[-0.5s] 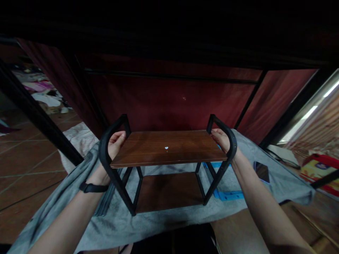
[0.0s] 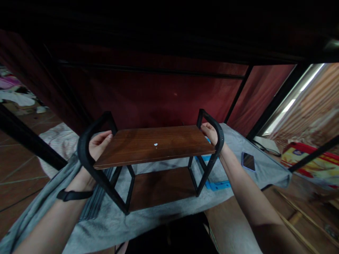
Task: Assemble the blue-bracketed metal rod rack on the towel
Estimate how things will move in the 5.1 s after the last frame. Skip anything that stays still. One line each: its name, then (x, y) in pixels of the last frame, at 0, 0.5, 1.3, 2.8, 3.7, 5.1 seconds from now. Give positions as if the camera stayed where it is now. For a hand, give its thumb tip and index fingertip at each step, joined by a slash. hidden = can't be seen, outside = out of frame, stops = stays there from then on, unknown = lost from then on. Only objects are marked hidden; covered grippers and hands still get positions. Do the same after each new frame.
left hand: (114, 136)/(112, 133) (119, 163)/(117, 161) (127, 212)/(124, 211) (127, 211)/(124, 215) (136, 174)/(134, 177) (135, 177)/(133, 179)
right hand: (200, 125)/(201, 129) (207, 150)/(207, 152) (201, 192)/(202, 197) (200, 194)/(203, 198) (191, 167)/(192, 172) (190, 166)/(193, 168)

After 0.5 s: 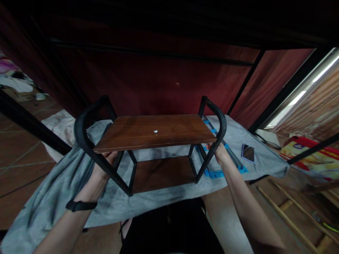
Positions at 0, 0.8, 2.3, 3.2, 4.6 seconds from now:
left hand: (120, 150)/(118, 148) (129, 194)/(126, 194) (130, 193)/(127, 197) (137, 161)/(135, 164) (136, 164)/(134, 166)
right hand: (207, 140)/(207, 142) (200, 179)/(200, 183) (198, 181)/(201, 184) (191, 156)/(191, 161) (190, 156)/(192, 158)

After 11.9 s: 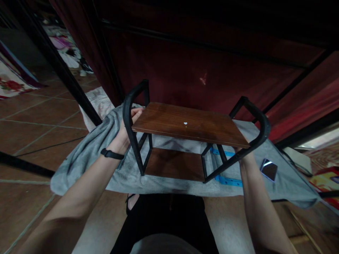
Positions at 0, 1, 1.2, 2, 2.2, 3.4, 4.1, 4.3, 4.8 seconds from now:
left hand: (142, 112)/(142, 112) (142, 171)/(140, 175) (142, 172)/(140, 175) (143, 172)/(140, 174) (143, 172)/(140, 174) (152, 147)/(150, 149) stops

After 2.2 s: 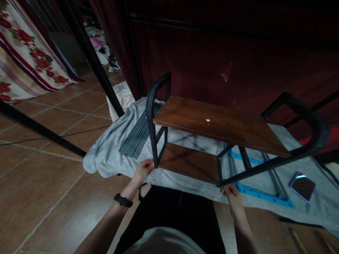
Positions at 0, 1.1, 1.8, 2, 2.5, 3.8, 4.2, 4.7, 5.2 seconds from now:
left hand: (158, 164)/(154, 166) (167, 141)/(165, 143) stops
right hand: (223, 185)/(225, 191) (222, 157)/(221, 160) unknown

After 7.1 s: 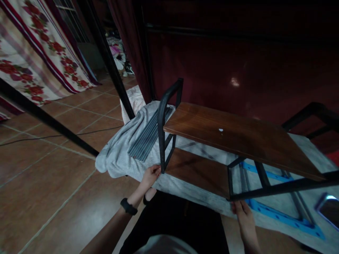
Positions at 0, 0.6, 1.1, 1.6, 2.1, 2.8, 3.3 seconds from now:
right hand: (236, 199)/(234, 204) (234, 199)/(233, 203) (236, 199)/(234, 201) (236, 198)/(232, 200) (237, 196)/(231, 195) (236, 195)/(232, 199) (232, 193)/(235, 198)

